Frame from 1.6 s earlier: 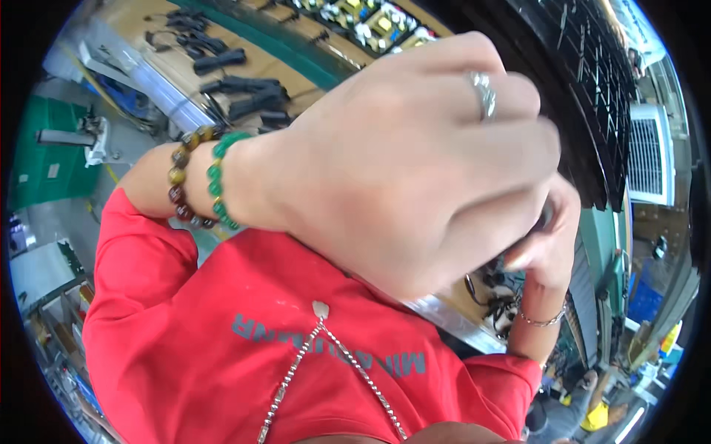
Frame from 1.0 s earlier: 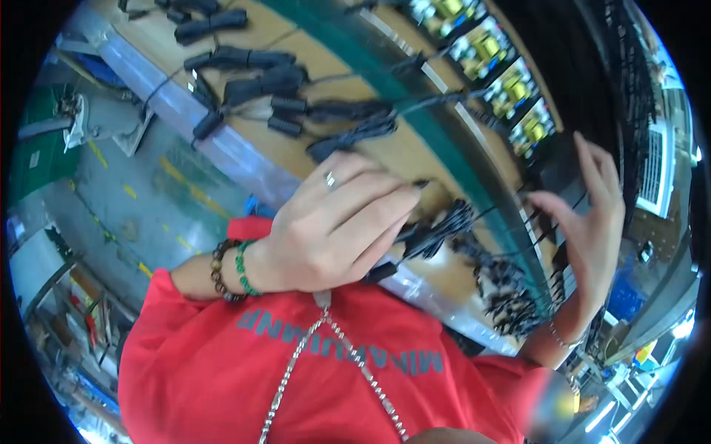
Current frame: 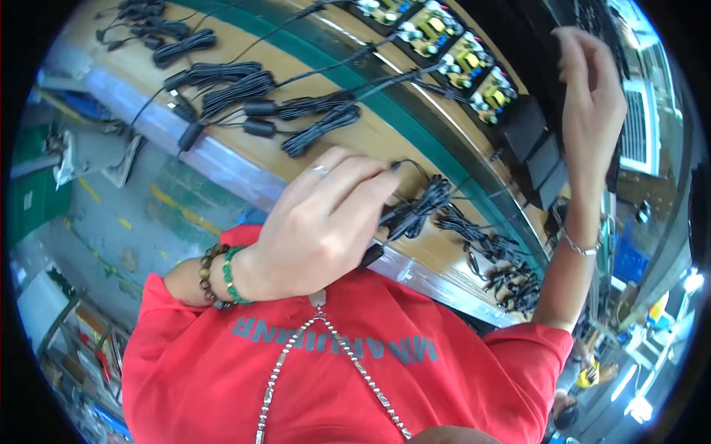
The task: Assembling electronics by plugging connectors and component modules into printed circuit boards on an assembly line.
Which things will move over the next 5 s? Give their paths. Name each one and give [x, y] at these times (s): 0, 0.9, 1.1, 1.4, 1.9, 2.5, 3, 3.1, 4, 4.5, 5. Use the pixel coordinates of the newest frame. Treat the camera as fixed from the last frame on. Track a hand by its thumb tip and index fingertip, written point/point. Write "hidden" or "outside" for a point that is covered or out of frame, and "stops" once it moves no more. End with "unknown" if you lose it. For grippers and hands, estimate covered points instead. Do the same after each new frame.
open power adapter with cable: [492, 94] [486, 93] [483, 93] [484, 96] [481, 94] [381, 79] [428, 89] [456, 97] [476, 104] stops
open power adapter with cable: [464, 62] [464, 62] [464, 62] [464, 62] [464, 62] [464, 62] [464, 62] [464, 62] [450, 61] [449, 64] [458, 64]
open power adapter with cable: [430, 30] [430, 30] [430, 30] [430, 30] [430, 30] [430, 30] [430, 30] [430, 30] [430, 30] [430, 30] [403, 4]
left hand: [366, 198]/[389, 170] [420, 126]/[408, 105] [443, 123]/[433, 147] [454, 109]/[449, 143] [459, 108]/[429, 145] [448, 95]/[430, 153] [451, 103]/[422, 152] [448, 116]/[418, 156] [425, 70]/[427, 115] [433, 76]/[419, 129] [398, 85]/[365, 91]
right hand: [545, 47]/[556, 28] [470, 86]/[501, 66] [463, 83]/[499, 64] [472, 88]/[503, 71] [431, 80]/[468, 59] [444, 99]/[460, 88] [439, 77]/[463, 61] [456, 79]/[482, 60] [448, 48]/[476, 42] [443, 48]/[472, 38] [435, 52]/[433, 2]

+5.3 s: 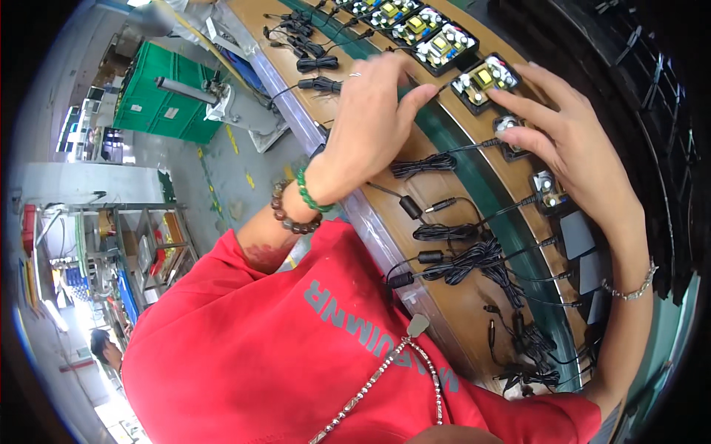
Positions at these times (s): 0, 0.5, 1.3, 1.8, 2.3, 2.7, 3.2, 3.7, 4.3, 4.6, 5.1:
open power adapter with cable: [485, 83] [490, 96] [489, 105] [486, 107] [499, 103] [490, 93] [497, 103] stops
open power adapter with cable: [446, 47] [446, 47] [446, 47] [446, 47] [446, 47] [446, 47] [450, 59] [458, 67] stops
left hand: [434, 94]/[417, 85] [450, 117]/[459, 142] [468, 109]/[453, 147] [467, 103]/[447, 140] [495, 104]/[464, 131] [399, 229]/[409, 205] [320, 194]/[346, 185] [427, 77]/[431, 97] [446, 77]/[428, 110] [444, 79]/[425, 113] [454, 83]/[442, 115]
right hand: [516, 129]/[506, 85] [492, 79]/[513, 74] [483, 75]/[523, 80] [478, 73]/[526, 81] [507, 82]/[536, 89] [507, 75]/[532, 72] [468, 49]/[490, 47] [471, 62]/[498, 58] [460, 60]/[497, 50] [453, 61]/[504, 66] [465, 58]/[495, 47]

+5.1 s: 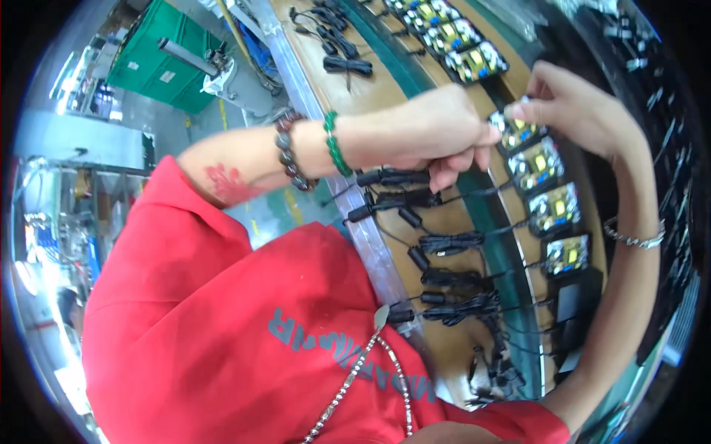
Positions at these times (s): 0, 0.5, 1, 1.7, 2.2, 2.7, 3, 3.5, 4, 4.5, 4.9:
open power adapter with cable: [515, 125] [523, 139] stops
open power adapter with cable: [475, 63] [486, 78] [499, 97] [503, 100] [512, 111] [502, 101] stops
open power adapter with cable: [451, 38] [451, 38] [451, 38] [451, 38] [451, 38] [451, 38] [449, 37] [475, 68] [480, 75] [474, 68] [467, 66]
left hand: [497, 132]/[476, 161] [434, 74]/[425, 64] [467, 85]/[472, 115] [480, 101]/[455, 129] [481, 108]/[447, 130] [425, 76]/[418, 54] [408, 52]/[400, 44] [445, 66]/[443, 92] [465, 76]/[443, 103] [472, 73]/[453, 104] [384, 8]/[383, 17]
right hand: [512, 108]/[541, 103] [487, 74]/[523, 78] [497, 94]/[537, 94] [493, 92]/[533, 87] [498, 100]/[539, 99] [494, 83]/[539, 80] [445, 33]/[487, 38] [468, 61]/[510, 63] [466, 68]/[511, 64] [467, 63]/[506, 53] [450, 21]/[493, 36]

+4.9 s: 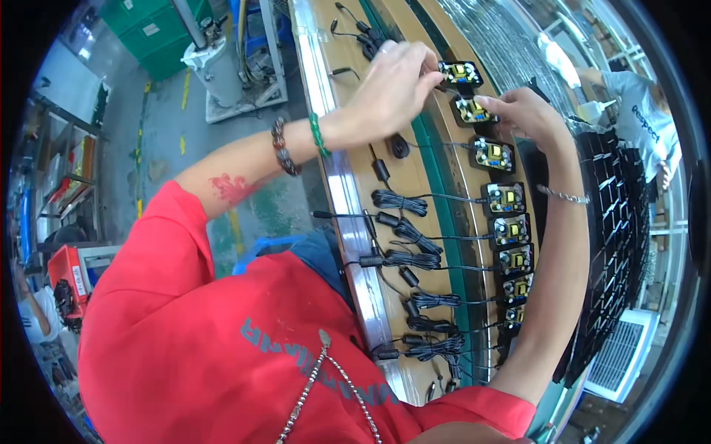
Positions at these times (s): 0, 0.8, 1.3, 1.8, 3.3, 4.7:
open power adapter with cable: [474, 110] [487, 136] stops
open power adapter with cable: [459, 73] [459, 73] [459, 73] [459, 73] [471, 110] [475, 124]
left hand: [446, 75]/[434, 79] [470, 130]/[458, 148] [458, 130]/[439, 144] [463, 139]/[442, 153] [459, 102]/[443, 119] [477, 83]/[455, 73]
right hand: [477, 101]/[501, 123] [486, 124]/[503, 136] [477, 125]/[499, 132] [482, 128]/[500, 133] [467, 96]/[487, 108] [470, 110]/[498, 120]

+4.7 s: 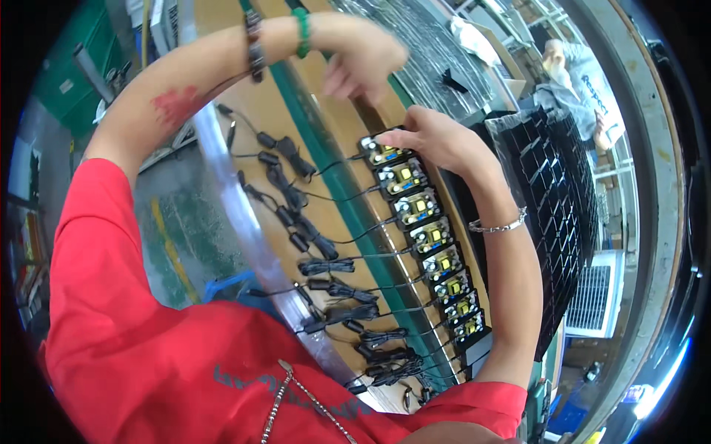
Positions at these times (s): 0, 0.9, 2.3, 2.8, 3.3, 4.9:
black plastic adapter cover: hidden [506, 154] [465, 323] [461, 330] stops
left hand: [383, 98]/[357, 92] [510, 108]/[506, 105] [407, 99]/[408, 74] [395, 91]/[394, 77] [404, 99]/[403, 84] [407, 106]/[405, 89]
right hand: [377, 136]/[412, 134] [509, 151]/[537, 103] [459, 330]/[492, 300] [515, 272]/[525, 264] [528, 266]/[547, 259] [454, 310]/[482, 306]

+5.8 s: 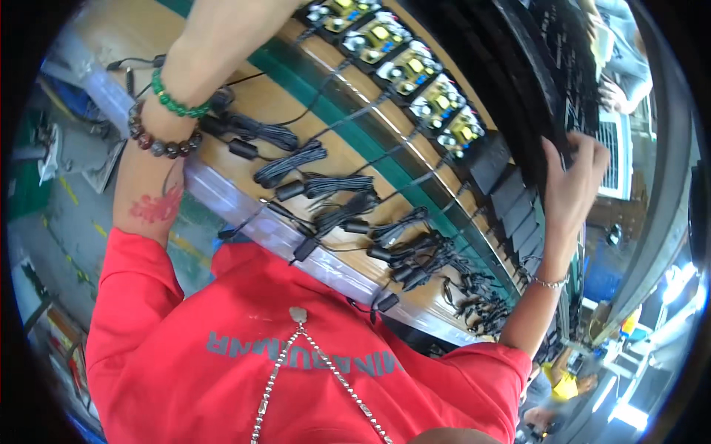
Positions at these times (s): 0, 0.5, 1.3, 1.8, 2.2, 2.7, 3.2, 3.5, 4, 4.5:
black plastic adapter cover: hidden [487, 157] [477, 130] stops
black plastic adapter cover: hidden hidden hidden hidden hidden hidden [546, 135] [451, 92] [456, 98] [462, 93]
right hand: [555, 142]/[575, 131] [517, 139]/[519, 115] [471, 155]/[503, 106] [500, 108]/[525, 63] [531, 77]/[549, 66] [564, 160]/[575, 146] [503, 144]/[538, 137] [436, 118]/[477, 130] [436, 116]/[474, 95] [444, 123]/[469, 53]

